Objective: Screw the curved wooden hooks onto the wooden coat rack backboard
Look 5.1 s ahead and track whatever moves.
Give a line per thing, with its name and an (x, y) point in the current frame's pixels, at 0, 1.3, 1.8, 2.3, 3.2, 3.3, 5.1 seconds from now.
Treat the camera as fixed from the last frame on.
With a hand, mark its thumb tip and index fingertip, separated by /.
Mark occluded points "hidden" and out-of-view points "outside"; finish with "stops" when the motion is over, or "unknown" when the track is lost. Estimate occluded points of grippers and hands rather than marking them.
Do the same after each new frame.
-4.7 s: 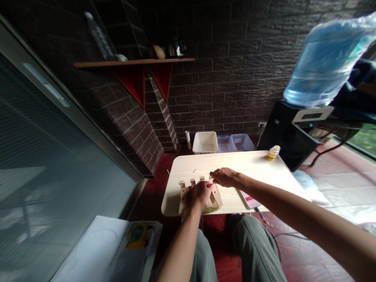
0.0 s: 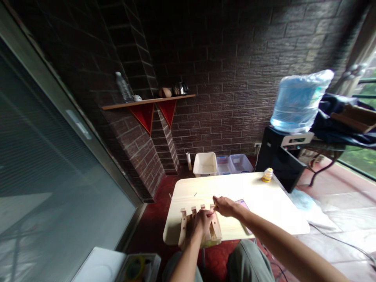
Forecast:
wooden coat rack with curved hooks: hidden (200, 227) (201, 228) (201, 227) (201, 226) (201, 226) (213, 229)
yellow and black screwdriver: (215, 207) (214, 208) (215, 208) (213, 208) (214, 208) (214, 208) (226, 209)
right hand: (216, 209)/(214, 202) (214, 212)/(213, 205) (217, 208)/(216, 207) (213, 212)/(212, 205) (216, 209)/(214, 205) (216, 209)/(214, 205) (227, 210)/(225, 208)

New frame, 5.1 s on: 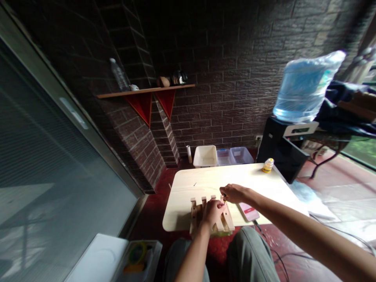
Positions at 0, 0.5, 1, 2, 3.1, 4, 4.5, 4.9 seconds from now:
yellow and black screwdriver: (225, 197) (227, 198) (226, 197) (226, 198) (227, 197) (229, 197) (234, 197) (234, 197)
right hand: (226, 198)/(224, 196) (226, 199)/(227, 195) (228, 199)/(225, 196) (228, 199)/(226, 196) (227, 199)/(228, 197) (231, 198)/(228, 197) (236, 198)/(234, 197) (236, 197)/(236, 197)

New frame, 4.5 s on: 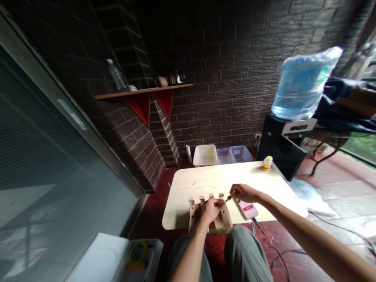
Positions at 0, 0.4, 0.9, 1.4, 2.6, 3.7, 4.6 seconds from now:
yellow and black screwdriver: (231, 195) (231, 196) (232, 194) (232, 195) (246, 232) (242, 203) (233, 200)
right hand: (233, 196)/(231, 195) (233, 195)/(233, 195) (233, 194)/(234, 194) (233, 194)/(234, 195) (250, 245)/(240, 243) (244, 205)/(242, 205) (234, 203)/(232, 201)

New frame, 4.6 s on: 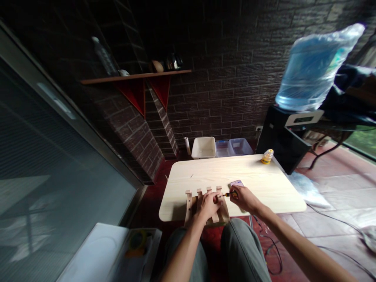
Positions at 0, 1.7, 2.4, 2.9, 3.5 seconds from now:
yellow and black screwdriver: (231, 194) (223, 192) stops
right hand: (232, 197)/(230, 196) (223, 193)/(223, 190) stops

